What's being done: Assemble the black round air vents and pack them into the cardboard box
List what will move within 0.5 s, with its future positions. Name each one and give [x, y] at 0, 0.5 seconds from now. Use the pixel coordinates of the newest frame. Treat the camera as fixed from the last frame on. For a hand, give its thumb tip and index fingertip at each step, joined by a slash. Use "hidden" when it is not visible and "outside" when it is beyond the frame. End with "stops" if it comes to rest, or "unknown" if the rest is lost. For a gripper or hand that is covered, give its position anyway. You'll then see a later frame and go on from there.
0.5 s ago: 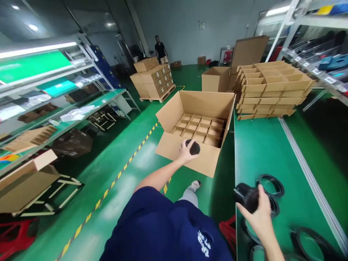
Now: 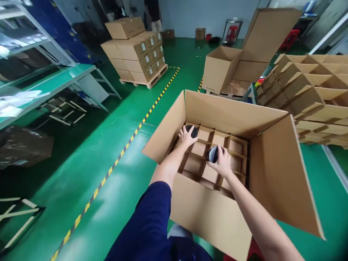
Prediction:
black round air vent: [215, 154] [205, 134]
right hand: [208, 161]/[218, 144] [198, 136]/[206, 130]

